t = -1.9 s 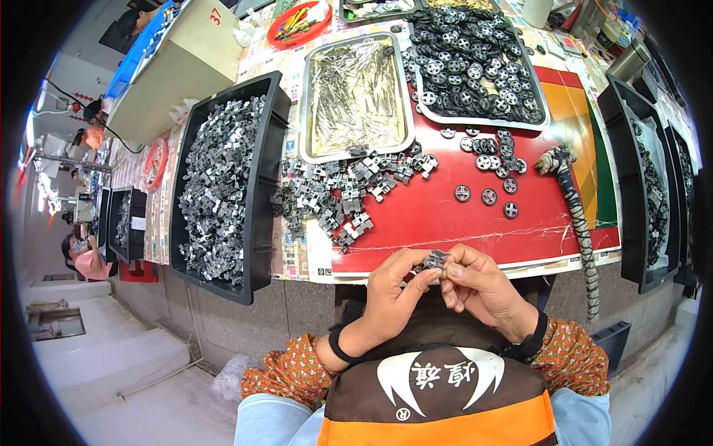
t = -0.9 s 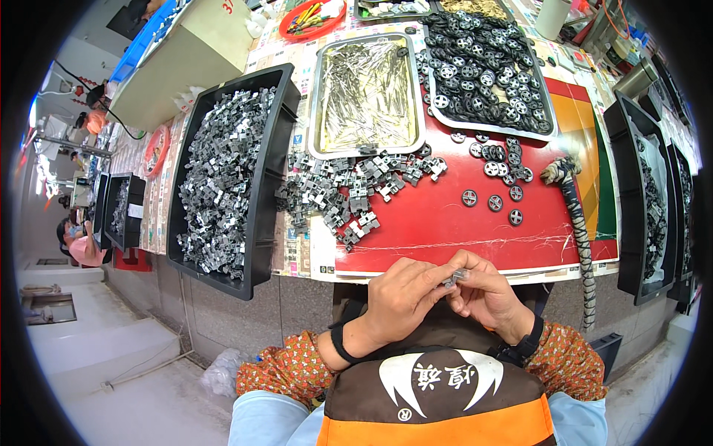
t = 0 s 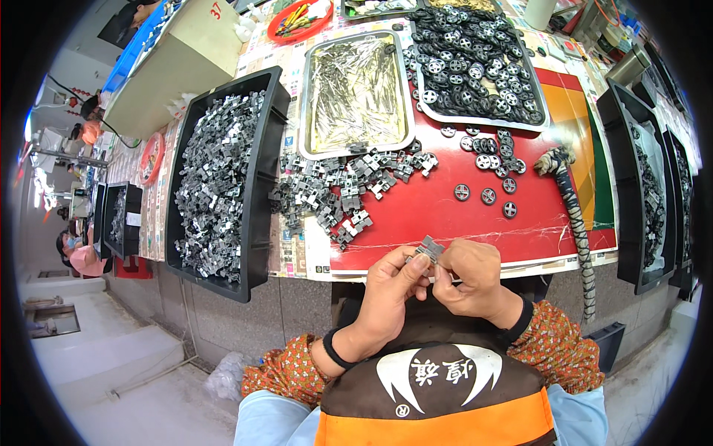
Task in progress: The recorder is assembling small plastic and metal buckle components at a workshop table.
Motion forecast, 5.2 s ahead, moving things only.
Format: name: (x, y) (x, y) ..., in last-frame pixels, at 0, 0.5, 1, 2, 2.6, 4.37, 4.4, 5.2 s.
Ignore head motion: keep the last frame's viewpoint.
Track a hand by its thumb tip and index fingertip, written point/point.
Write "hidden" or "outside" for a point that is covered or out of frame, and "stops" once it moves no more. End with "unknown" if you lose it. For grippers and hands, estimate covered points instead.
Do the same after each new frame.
small grey buckle body: (429, 250) (402, 237) (387, 225) (339, 226) (349, 229) (414, 246) (413, 244) (408, 255)
thin metal pin: (438, 264) (418, 256) (432, 247) hidden (411, 197) stops
left hand: (421, 256)/(431, 257) (397, 241)/(406, 244) (386, 235)/(394, 224) (337, 235)/(348, 226) (350, 232)/(350, 227) (405, 253)/(405, 247) (410, 256)/(409, 250) (409, 263)/(409, 244)
right hand: (441, 268)/(450, 269) (432, 271)/(440, 274) (444, 255)/(442, 253) (406, 131)/(409, 133) (397, 129)/(403, 124) (431, 262)/(431, 257) (431, 261)/(430, 257) (453, 261)/(452, 257)

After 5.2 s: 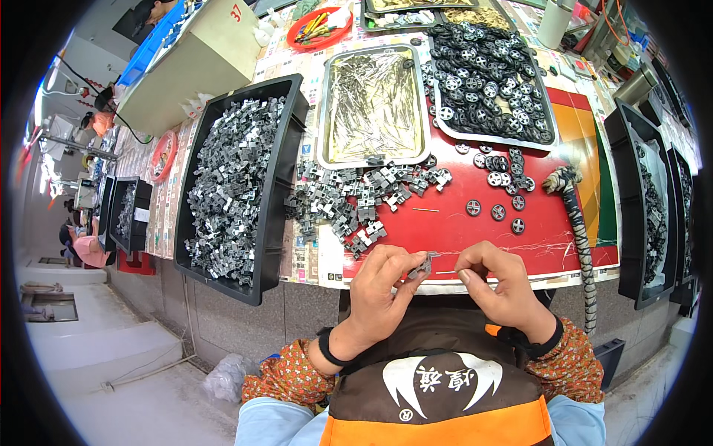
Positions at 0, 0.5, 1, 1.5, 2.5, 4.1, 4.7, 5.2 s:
small grey buckle body: (421, 266) (423, 268) (428, 273) (423, 266) (428, 274) (419, 256) (398, 247) (422, 250)
thin metal pin: (447, 272) (445, 268) (443, 276) (440, 280) (442, 274) (435, 263) (460, 230) hidden
left hand: (421, 274)/(423, 255) (422, 276)/(424, 258) (423, 278)/(427, 266) (415, 265)/(422, 267) (415, 265)/(436, 273) (413, 255)/(419, 255) (381, 240)/(408, 246) (407, 242)/(432, 249)
right hand: (464, 274)/(463, 270) (466, 274)/(461, 263) (466, 285)/(460, 273) (456, 288)/(459, 279) (458, 282)/(457, 273) (448, 268)/(447, 262) (481, 241)/(475, 231) (449, 263)/(455, 229)

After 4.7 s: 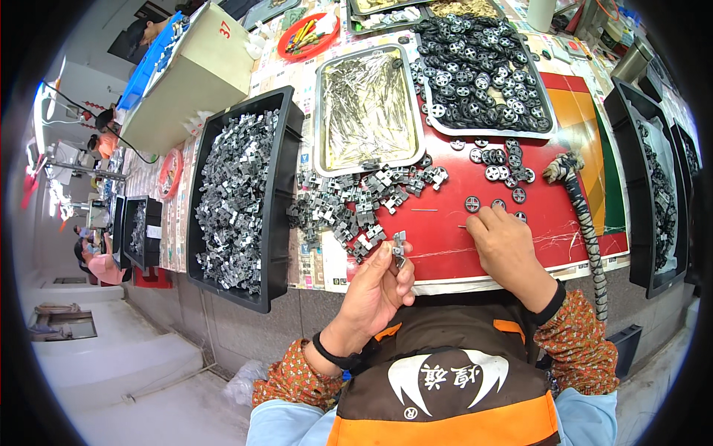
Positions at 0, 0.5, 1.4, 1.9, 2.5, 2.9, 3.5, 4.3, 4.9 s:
small grey buckle body: (398, 249) (421, 250) (442, 236) (450, 245) (445, 255) (391, 239) (406, 249) (422, 258) (425, 263)
thin metal pin: (462, 227) hidden hidden hidden hidden (467, 220) (454, 238) (431, 268) (440, 277)
left hand: (381, 244)/(408, 247) (405, 244)/(432, 249) (442, 246)/(436, 237) (447, 259)/(439, 250) (444, 263)/(437, 249) (387, 243)/(390, 240) (392, 252)/(404, 248) (406, 259)/(419, 257) (420, 270)/(417, 270)
right hand: (483, 237)/(476, 228) (447, 263)/(451, 229) (451, 258)/(448, 223) (456, 254)/(451, 232) (458, 259)/(450, 237) (486, 220)/(483, 212) (474, 232)/(472, 221) (444, 274)/(447, 269) (448, 275)/(444, 277)

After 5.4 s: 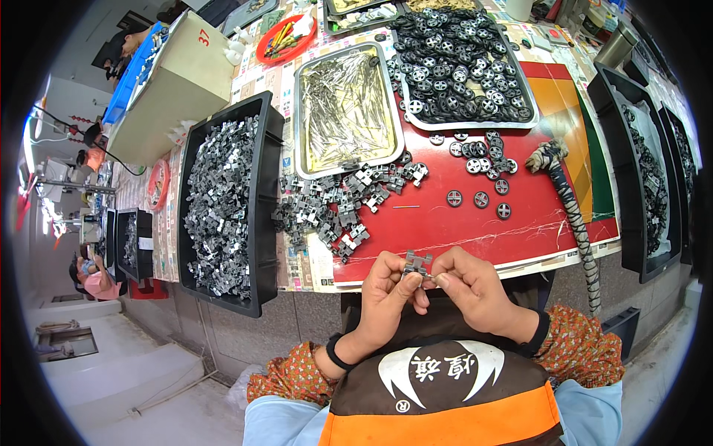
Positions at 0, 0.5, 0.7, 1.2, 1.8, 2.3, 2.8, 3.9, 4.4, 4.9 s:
small grey buckle body: (417, 264) (421, 263) (416, 257) (413, 252) (396, 245) (401, 252) (367, 232) (414, 269) (423, 275) (430, 282)
thin metal pin: (431, 277) (434, 275) (428, 271) (422, 265) (411, 263) (413, 265) hidden (433, 269) (438, 275) (441, 278)
left hand: (413, 274)/(408, 271) (417, 271)/(413, 269) (410, 263)/(411, 263) (404, 256)/(408, 256) (391, 246)/(391, 246) (403, 259)/(399, 250) (361, 238)/(359, 228) (417, 281)/(425, 256) (420, 287)/(432, 256) (429, 292)/(441, 268)
right hand: (439, 276)/(436, 276) (441, 275)/(437, 276) (437, 271)/(432, 272) (439, 276)/(433, 266) (423, 272)/(419, 266) (424, 273)/(424, 264) (430, 298)/(422, 289) (452, 270)/(442, 260) (449, 273)/(449, 273) (455, 285)/(453, 279)

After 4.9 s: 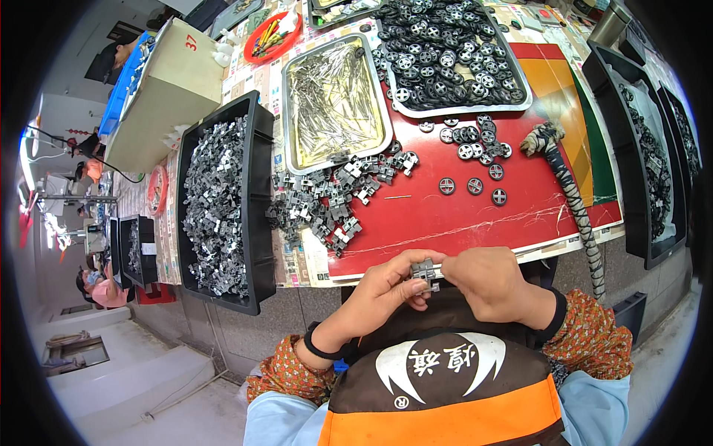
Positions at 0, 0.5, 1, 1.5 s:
small grey buckle body: (426, 273) (421, 259) (418, 255) (433, 268)
left hand: (424, 283)/(436, 258) (423, 272)/(424, 244) (417, 264)/(420, 250) (433, 277)/(434, 254)

